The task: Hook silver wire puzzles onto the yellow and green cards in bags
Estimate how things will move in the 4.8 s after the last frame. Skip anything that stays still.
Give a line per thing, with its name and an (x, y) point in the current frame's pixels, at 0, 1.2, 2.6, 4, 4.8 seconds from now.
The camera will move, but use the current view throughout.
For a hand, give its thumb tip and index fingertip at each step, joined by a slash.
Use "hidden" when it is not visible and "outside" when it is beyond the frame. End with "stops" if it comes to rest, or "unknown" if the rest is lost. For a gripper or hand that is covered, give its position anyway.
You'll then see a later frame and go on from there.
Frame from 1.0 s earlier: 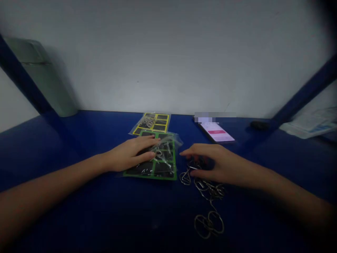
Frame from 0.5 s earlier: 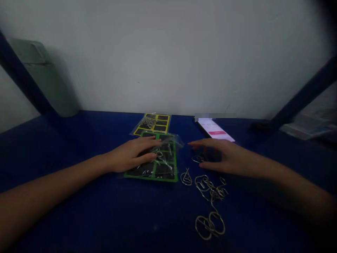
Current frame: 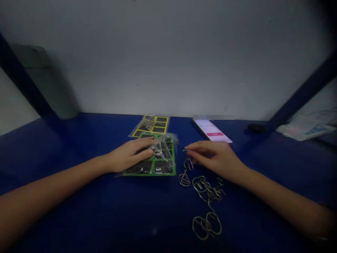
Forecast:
tangled bunch of silver wire puzzles: (202, 188) (202, 188) (202, 188) (193, 163) (189, 154)
right hand: (191, 153)/(185, 151) (190, 189)/(180, 174) (196, 178)/(188, 174) (194, 150)/(191, 147) (194, 148)/(192, 147)

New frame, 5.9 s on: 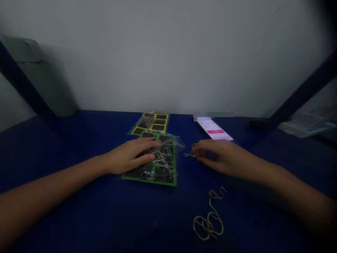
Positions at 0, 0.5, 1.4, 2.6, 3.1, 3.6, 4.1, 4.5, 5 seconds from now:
tangled bunch of silver wire puzzles: (192, 152) (197, 151) (199, 151) (195, 146) (185, 153) (192, 148) (193, 149) (185, 155) (166, 158)
left hand: (154, 157)/(164, 144) (155, 157)/(163, 144) (155, 158)/(163, 145) (155, 158)/(163, 145) (153, 152)/(161, 142) (153, 152)/(161, 143) (154, 150)/(160, 140) (153, 150)/(163, 142) (154, 153)/(163, 144)
right hand: (202, 158)/(193, 158) (202, 146)/(200, 142) (205, 140)/(202, 132) (202, 138)/(202, 130) (193, 159)/(188, 151) (197, 156)/(185, 151) (198, 151)/(187, 145) (194, 152)/(188, 151) (186, 171)/(167, 169)

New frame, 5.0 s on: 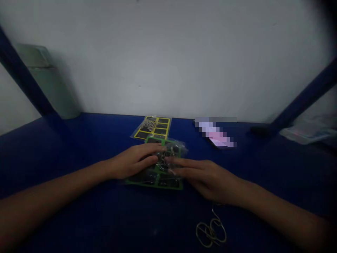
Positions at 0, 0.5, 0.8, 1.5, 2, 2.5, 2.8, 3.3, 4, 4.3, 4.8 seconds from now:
twisted silver hook wire puzzle: (219, 206) (219, 206) (219, 206) (219, 206) (219, 206) (219, 206) (219, 206) (219, 206) (219, 206) (198, 178) (197, 159)
right hand: (188, 177)/(170, 175) (187, 178)/(173, 174) (187, 179)/(173, 171) (192, 179)/(175, 175) (192, 171)/(179, 165) (192, 173)/(175, 166) (195, 176)/(177, 169) (201, 181)/(178, 178) (216, 213)/(200, 191) (200, 180)/(193, 178) (196, 156)/(193, 145)

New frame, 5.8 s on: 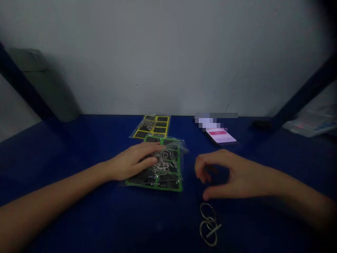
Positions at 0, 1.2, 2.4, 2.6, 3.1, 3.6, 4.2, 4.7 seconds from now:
green card in clear plastic bag: (157, 164) (157, 167) (159, 161) (159, 160) (164, 163) (169, 165) (166, 163) (166, 163)
large silver ring wire puzzle: (209, 225) (193, 165) hidden hidden hidden hidden hidden hidden
left hand: (157, 161)/(167, 149) (157, 163)/(168, 150) (155, 153)/(166, 145) (155, 153)/(165, 142) (171, 174)/(175, 144) unknown
right hand: (204, 199)/(199, 186) (196, 160)/(190, 151) (195, 174)/(188, 171) (196, 157)/(197, 154) (196, 140)/(200, 132) (193, 144)/(195, 133) (194, 149)/(190, 129) (193, 150)/(187, 131)

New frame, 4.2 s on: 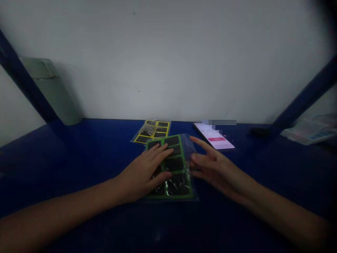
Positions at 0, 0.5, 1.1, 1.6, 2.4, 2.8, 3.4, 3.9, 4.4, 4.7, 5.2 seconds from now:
left hand: (171, 175)/(174, 152) (170, 175)/(174, 154) (169, 173)/(170, 153) (169, 173)/(173, 157) (170, 176)/(175, 159) (171, 176)/(176, 156) (169, 172)/(172, 152) (170, 172)/(173, 154) unknown
right hand: (193, 157)/(190, 137) (192, 158)/(187, 139) (195, 156)/(194, 138) (190, 166)/(192, 133) (187, 165)/(192, 130) (188, 160)/(191, 131) (195, 158)/(191, 134) (194, 149)/(191, 138) (191, 162)/(198, 131) (187, 160)/(194, 133) (190, 160)/(183, 141)

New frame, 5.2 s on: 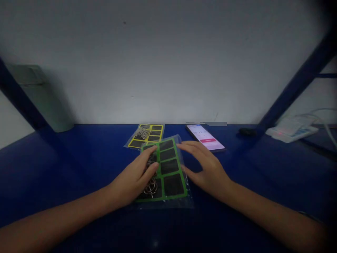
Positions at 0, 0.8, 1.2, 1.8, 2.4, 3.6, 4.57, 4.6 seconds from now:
green card in clear plastic bag: (162, 171) (159, 179) (159, 180) (157, 178) (146, 142) (178, 193) (176, 188) (175, 189)
left hand: (158, 164)/(161, 148) (134, 145)/(134, 137) (135, 147)/(136, 139) (133, 149)/(135, 140) (125, 139)/(126, 134) (152, 164)/(158, 156) (158, 183)/(168, 174) (158, 183)/(168, 174)
right hand: (183, 164)/(176, 146) (181, 175)/(162, 165) (181, 177)/(161, 168) (179, 176)/(156, 174) (158, 144)/(146, 135) (193, 187)/(181, 177) (199, 175)/(184, 168) (198, 175)/(183, 167)

